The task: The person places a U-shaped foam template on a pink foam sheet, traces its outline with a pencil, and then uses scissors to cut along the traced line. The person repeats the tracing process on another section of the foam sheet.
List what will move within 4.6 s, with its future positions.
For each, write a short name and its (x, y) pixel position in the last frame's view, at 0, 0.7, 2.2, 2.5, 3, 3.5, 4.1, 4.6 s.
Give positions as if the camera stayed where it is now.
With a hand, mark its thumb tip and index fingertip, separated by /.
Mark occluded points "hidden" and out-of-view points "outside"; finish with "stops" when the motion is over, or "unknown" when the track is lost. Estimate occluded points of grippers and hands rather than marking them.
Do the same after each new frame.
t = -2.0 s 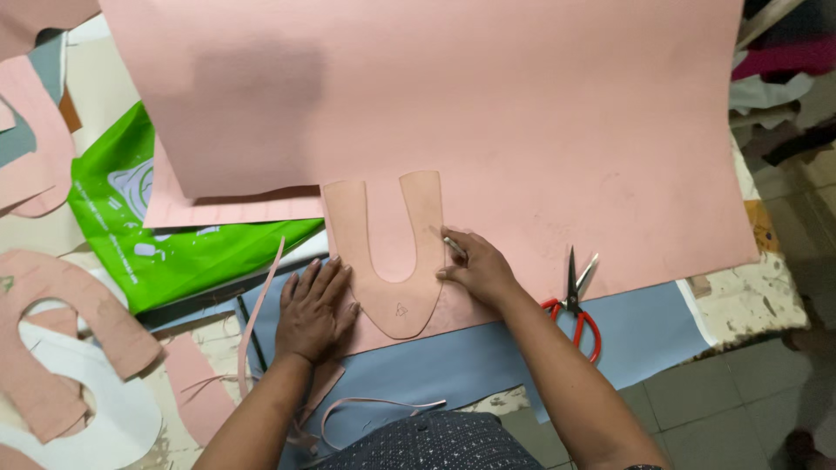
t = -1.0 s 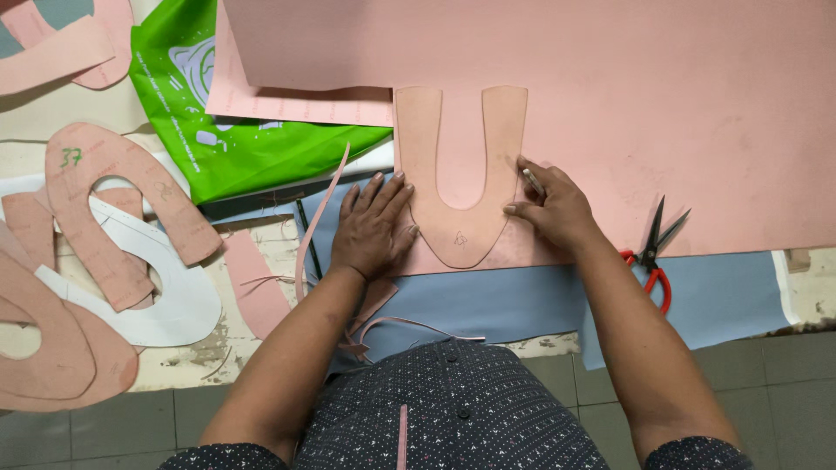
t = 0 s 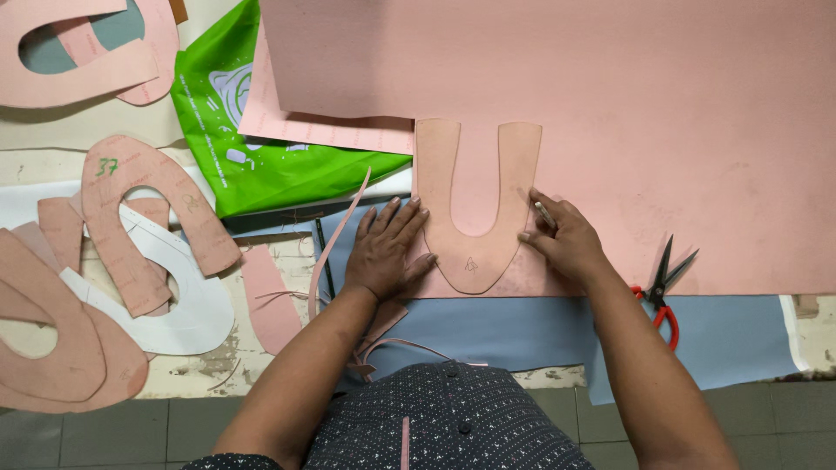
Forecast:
U-shaped peach foam template: (473, 253) (472, 254) (457, 265) (528, 129) (522, 179) (470, 148) (471, 160) (472, 162)
red pen with pale end: (545, 215) (547, 216) (603, 202) (535, 265) (565, 229) (531, 181) (534, 205) (542, 207)
left hand: (449, 252)/(434, 194) (449, 252)/(435, 194) (435, 239)/(413, 181) (444, 252)/(433, 197) (443, 254)/(443, 212) (426, 239)/(421, 197) (428, 247)/(422, 211) (430, 252)/(424, 205)
right hand: (511, 231)/(523, 176) (511, 231)/(526, 178) (565, 209)/(579, 216) (503, 259)/(499, 262) (526, 234)/(573, 221) (496, 191)/(522, 158) (517, 227)/(515, 171) (515, 229)/(520, 190)

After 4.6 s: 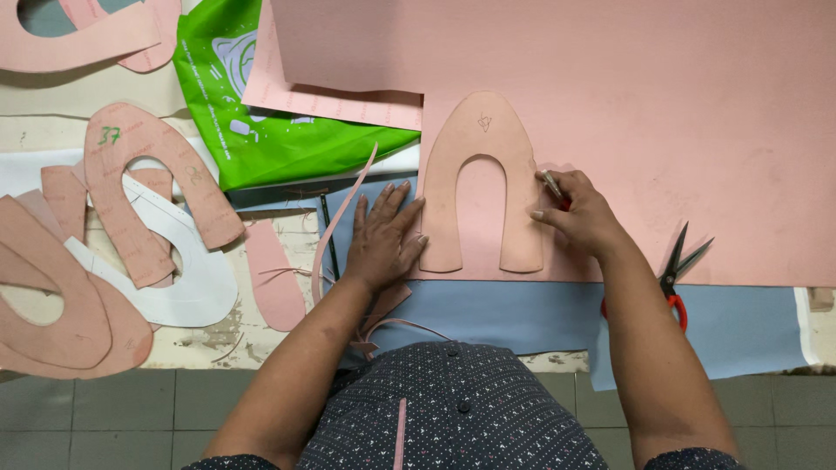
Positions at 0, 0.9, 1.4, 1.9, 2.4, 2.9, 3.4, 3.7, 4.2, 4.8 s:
red pen with pale end: (554, 188) (551, 197) (549, 199) (550, 199) (548, 199) (548, 200) (548, 199) (549, 199) (546, 199) (532, 186)
left hand: (437, 231)/(432, 183) (427, 225)/(429, 181) (426, 228)/(428, 185) (425, 229)/(426, 185) (425, 229)/(426, 185) (425, 229)/(426, 185) (426, 226)/(428, 183) (432, 238)/(425, 187) (431, 240)/(436, 187) (457, 203)/(494, 151)

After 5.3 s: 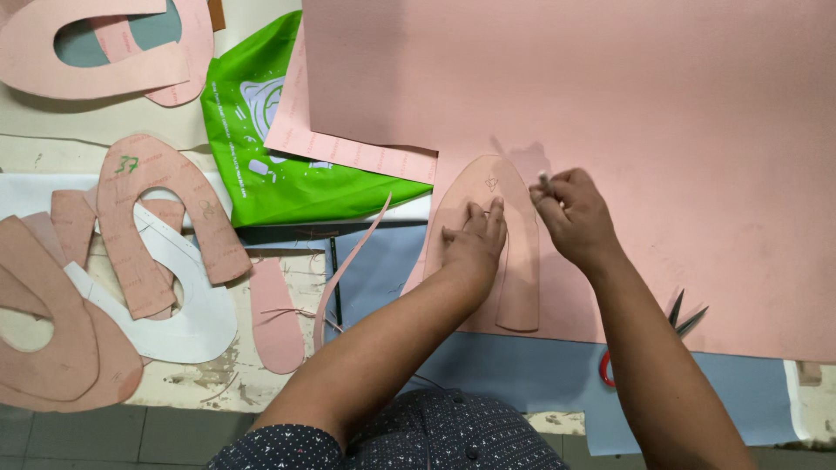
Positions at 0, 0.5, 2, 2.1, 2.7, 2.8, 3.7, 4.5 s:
red pen with pale end: (546, 187) (457, 169) (555, 185) (565, 208) (574, 313) (573, 328) (529, 342) (525, 273)
left hand: (469, 271)/(504, 214) (461, 265)/(505, 214) (486, 250)/(521, 222) (483, 292)/(515, 225) (505, 302)/(514, 219) (503, 302)/(512, 220) (504, 303)/(513, 219) (489, 230)/(508, 216)
right hand: (531, 192)/(532, 187) (442, 170)/(455, 172) (543, 179)/(546, 179) (555, 201)/(556, 202) (567, 309)/(568, 305) (566, 327)/(567, 322) (520, 343)/(525, 337) (514, 270)/(522, 270)

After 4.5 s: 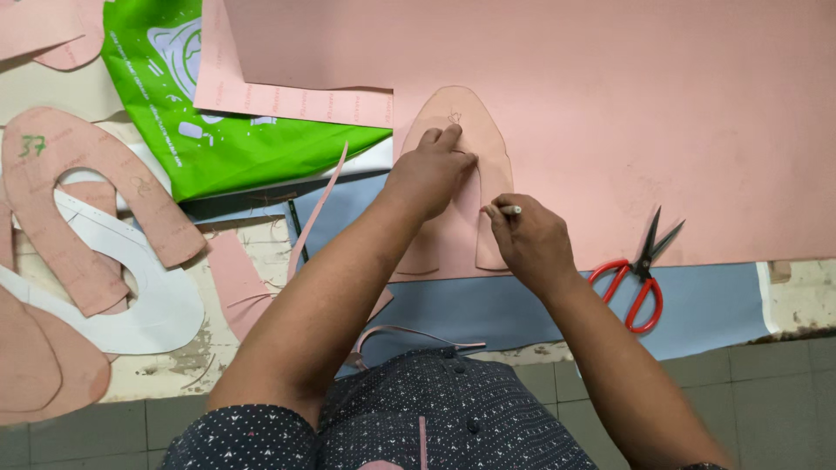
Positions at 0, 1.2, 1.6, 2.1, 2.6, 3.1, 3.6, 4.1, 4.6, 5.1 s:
red pen with pale end: (500, 210) (457, 208) (471, 268) (471, 277) (432, 283) (423, 281) (411, 233) (397, 245) (404, 131) (463, 71)
left hand: (458, 170)/(477, 151) (418, 195)/(426, 165) (424, 243)/(431, 173) (424, 245)/(429, 163) (425, 243)/(432, 161) (425, 240)/(432, 158) (468, 252)/(470, 220) (467, 255)/(472, 221) (442, 209)/(436, 180) (422, 205)/(435, 149)
right hand: (488, 208)/(497, 207) (449, 209)/(452, 203) (464, 270)/(465, 264) (462, 280)/(465, 274) (424, 291)/(425, 281) (418, 290)/(419, 280) (400, 237)/(405, 234) (387, 254)/(397, 252) (381, 131)/(392, 132) (440, 61)/(450, 64)

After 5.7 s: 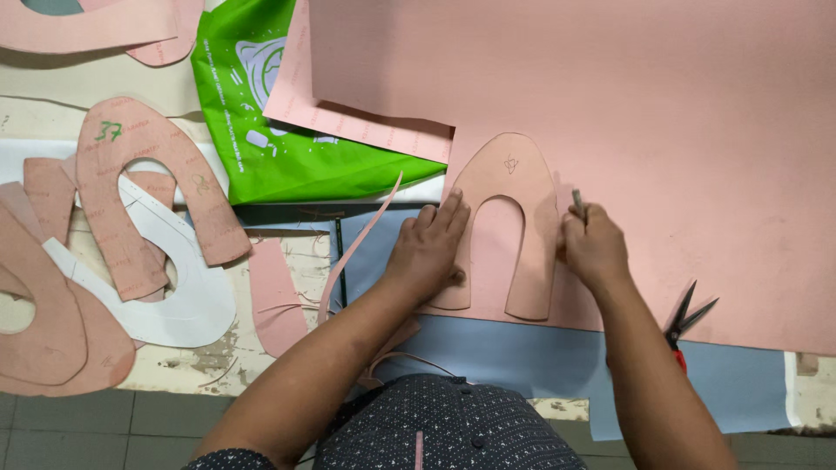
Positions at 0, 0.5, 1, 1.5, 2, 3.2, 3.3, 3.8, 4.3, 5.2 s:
U-shaped peach foam template: (507, 180) (613, 208) (506, 179) (501, 180) (665, 166) (623, 185) stops
red pen with pale end: (579, 206) (658, 282) (571, 224) (563, 219) (725, 238) (669, 260) (587, 273) (480, 320) (251, 338) (192, 333)
dark green pencil: (341, 262) (341, 262) (341, 262) (341, 262) (341, 262) (341, 262) (341, 262) (341, 262) (341, 262) (379, 297)
left hand: (459, 285)/(466, 205) (447, 236)/(451, 208) (456, 247)/(458, 197) (450, 242)/(448, 194) (439, 241)/(447, 201) (449, 237)/(452, 203) (449, 233)/(453, 200) (449, 266)/(455, 246) (208, 307)/(234, 288) (336, 310)/(322, 274)
right hand: (567, 208)/(571, 208) (620, 271)/(621, 278) (545, 230)/(559, 218) (535, 233)/(550, 236) (692, 225)/(704, 233) (658, 226)/(640, 227) (588, 241)/(571, 239) (473, 315)/(476, 302) (355, 333)/(362, 297) (397, 337)/(408, 326)

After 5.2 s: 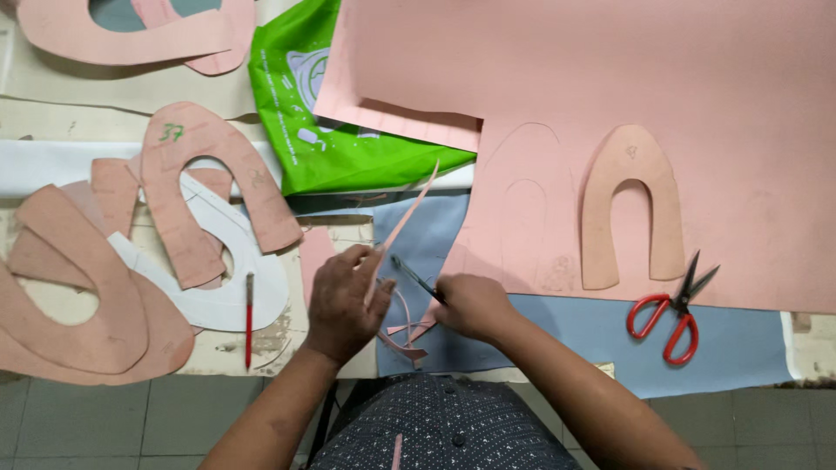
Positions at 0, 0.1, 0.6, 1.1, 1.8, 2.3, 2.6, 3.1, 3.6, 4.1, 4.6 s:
dark green pencil: (418, 279) (467, 307) (582, 206) (591, 213) (563, 219) (558, 218) (558, 217) (553, 217) stops
left hand: (393, 282)/(380, 249) (441, 288)/(440, 254) (502, 199)/(507, 156) (491, 202)/(496, 165) (484, 207)/(490, 171) stops
right hand: (439, 313)/(447, 303) (492, 326)/(493, 316) (546, 191)/(548, 182) (570, 190)/(569, 178) (537, 199)/(542, 192) (533, 196)/(537, 193) (533, 196)/(537, 193) (528, 197)/(532, 192) stops

